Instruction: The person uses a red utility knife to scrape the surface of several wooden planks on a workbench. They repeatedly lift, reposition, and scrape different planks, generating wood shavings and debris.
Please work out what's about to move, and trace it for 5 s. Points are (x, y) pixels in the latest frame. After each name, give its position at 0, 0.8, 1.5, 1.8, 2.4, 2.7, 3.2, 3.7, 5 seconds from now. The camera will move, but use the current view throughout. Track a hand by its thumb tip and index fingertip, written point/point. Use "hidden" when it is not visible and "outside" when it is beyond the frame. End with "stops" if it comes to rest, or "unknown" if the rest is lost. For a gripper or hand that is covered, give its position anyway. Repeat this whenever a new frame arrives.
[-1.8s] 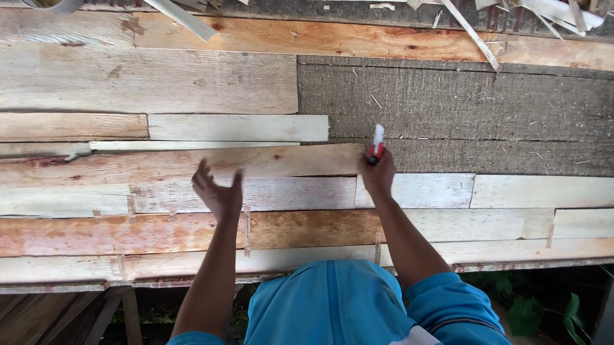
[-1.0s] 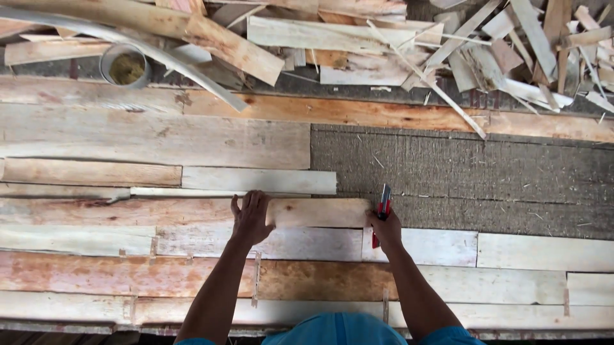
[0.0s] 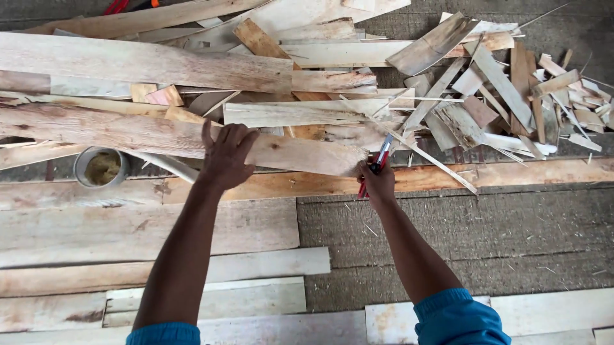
red utility knife: (378, 163) (349, 135) (294, 81) (332, 128) (390, 241) (394, 255) (382, 323) outside outside
long tan veneer strip with dark knots: (173, 136) (133, 130) (149, 129) stops
long pale pinkish wood-grain veneer strip: (134, 64) (134, 64) (126, 64) (123, 90) (160, 215) (149, 261) (183, 343) outside outside
left hand: (249, 166)/(255, 134) (249, 182)/(240, 158) (239, 177)/(228, 157) (232, 187)/(219, 167) (220, 227)/(221, 230) (223, 260)/(224, 259) (270, 318)/(270, 309) outside (194, 343)/(207, 334)
right hand: (362, 162)/(367, 160) (341, 145)/(345, 137) (276, 79)/(281, 72) (317, 121)/(325, 124) (374, 233)/(384, 237) (378, 247)/(388, 249) (359, 315)/(372, 315) (397, 332)/(412, 336) outside

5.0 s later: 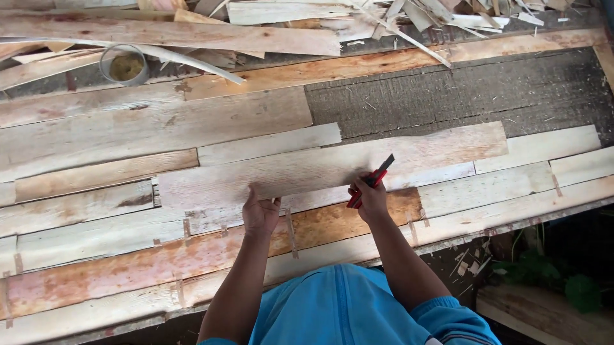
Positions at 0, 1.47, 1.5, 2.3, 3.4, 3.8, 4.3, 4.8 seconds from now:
red utility knife: (372, 179) (370, 133) (369, 134) (384, 116) (387, 123) (394, 147) (385, 111) (382, 111)
long pale pinkish wood-grain veneer strip: (331, 167) (349, 121) (347, 122) (334, 129) stops
left hand: (251, 183)/(258, 180) (306, 149)/(306, 153) (313, 149)/(313, 153) (371, 131)/(367, 109) stops
right hand: (354, 179)/(363, 176) (356, 135)/(364, 132) (353, 137)/(359, 133) (379, 124)/(385, 125) (388, 135)/(390, 135) (397, 156)/(399, 155) (385, 120)/(389, 120) (383, 123)/(386, 124)

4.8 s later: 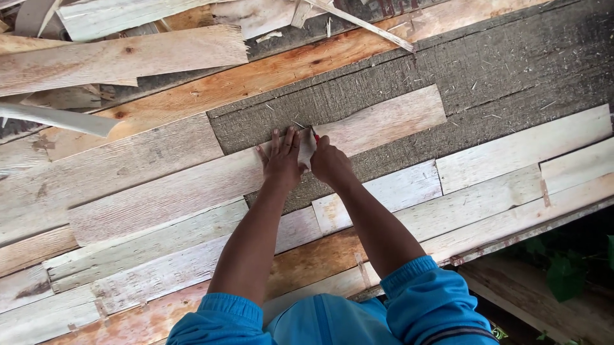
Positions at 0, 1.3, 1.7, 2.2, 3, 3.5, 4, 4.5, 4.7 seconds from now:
red utility knife: (316, 137) (316, 139) (316, 137) (317, 142) (332, 185) (318, 140) (316, 137) (319, 150) (325, 166)
right hand: (317, 155)/(323, 151) (316, 155)/(323, 152) (317, 153)/(323, 150) (319, 159)/(324, 153) (333, 201)/(337, 197) (318, 155)/(326, 152) (315, 155)/(321, 151) (319, 169)/(325, 166) (326, 184)/(331, 181)

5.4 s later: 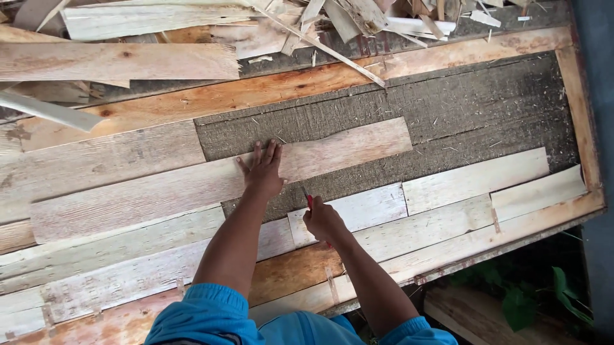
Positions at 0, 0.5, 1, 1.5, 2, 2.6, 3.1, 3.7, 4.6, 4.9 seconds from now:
red utility knife: (308, 198) (298, 158) (296, 152) (301, 173) (306, 197) (346, 174) (349, 171) (361, 176) (272, 267) (298, 208)
long pale pinkish wood-grain veneer strip: (223, 180) (229, 179) (227, 179) (222, 180) (219, 181) (227, 179) (172, 191) (172, 192) stops
short reddish-stained veneer piece: hidden hidden hidden hidden hidden hidden (363, 146) (362, 152) (266, 240) (266, 241)
left hand: (284, 180)/(278, 146) (283, 179)/(278, 147) (284, 179)/(279, 146) (285, 180)/(278, 145) (285, 181)/(278, 146) (284, 180)/(288, 152) (284, 179)/(292, 155) (285, 181)/(287, 152) (196, 256)/(198, 247) (167, 234)/(160, 229)
right hand: (307, 212)/(315, 210) (296, 171)/(303, 171) (295, 169)/(301, 166) (300, 189)/(305, 187) (304, 210)/(310, 208) (335, 169)/(342, 169) (337, 165)/(347, 161) (344, 171)/(355, 162) (254, 277)/(260, 268) (282, 209)/(290, 199)

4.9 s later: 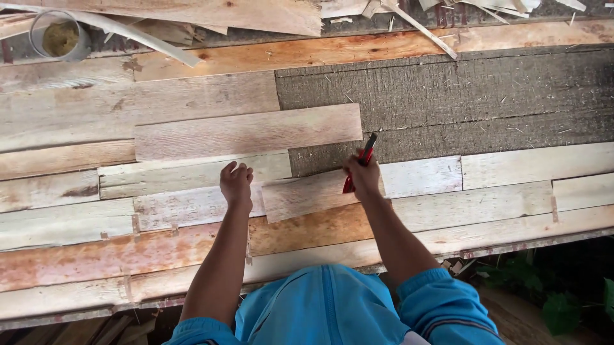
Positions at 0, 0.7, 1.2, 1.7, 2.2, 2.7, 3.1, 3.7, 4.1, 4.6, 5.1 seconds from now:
red utility knife: (362, 161) (372, 129) (384, 77) (391, 146) (395, 166) (424, 153) (424, 161) (422, 162) (423, 160) stops
long pale pinkish wood-grain veneer strip: (248, 132) (244, 127) (241, 63) (246, 39) stops
short reddish-stained veneer piece: (321, 194) (321, 194) (321, 194) (321, 194) (325, 186) (339, 151) (348, 159) stops
left hand: (244, 166)/(236, 164) (227, 147)/(227, 150) (225, 80)/(225, 83) (250, 165)/(250, 165) (263, 182)/(261, 180) (274, 159)/(266, 150) (288, 172)/(285, 160) (287, 166)/(285, 153) stops
right hand: (346, 159)/(354, 152) (354, 125)/(364, 124) (367, 69)/(376, 67) (375, 151)/(383, 144) (383, 167)/(388, 167) (405, 151)/(409, 148) (407, 165)/(412, 158) (407, 164)/(413, 157) (406, 161)/(412, 155) stops

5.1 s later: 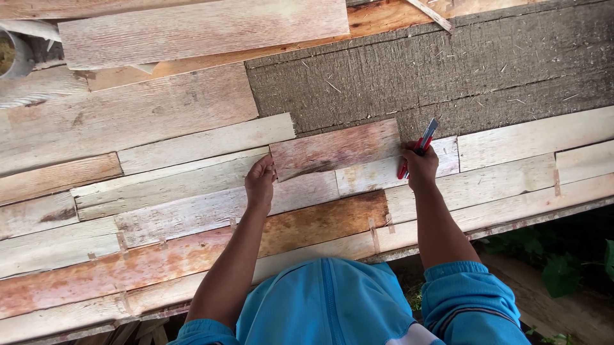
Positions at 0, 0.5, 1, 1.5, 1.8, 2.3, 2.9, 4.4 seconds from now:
red utility knife: (418, 148) (418, 148) (431, 154) (426, 151) (420, 145) (385, 148) (382, 152) (295, 168)
left hand: (269, 166)/(269, 157) (267, 166)/(269, 157) (299, 171)/(296, 154) (359, 161)/(354, 141) (325, 164)/(321, 146) (316, 175)/(310, 154) (312, 186)/(298, 173) (308, 183)/(296, 172)
right hand: (401, 150)/(407, 144) (399, 149)/(407, 143) (413, 152)/(421, 150) (413, 157)/(419, 154) (410, 153)/(419, 147) (388, 162)/(384, 144) (387, 167)/(383, 147) (307, 171)/(304, 162)

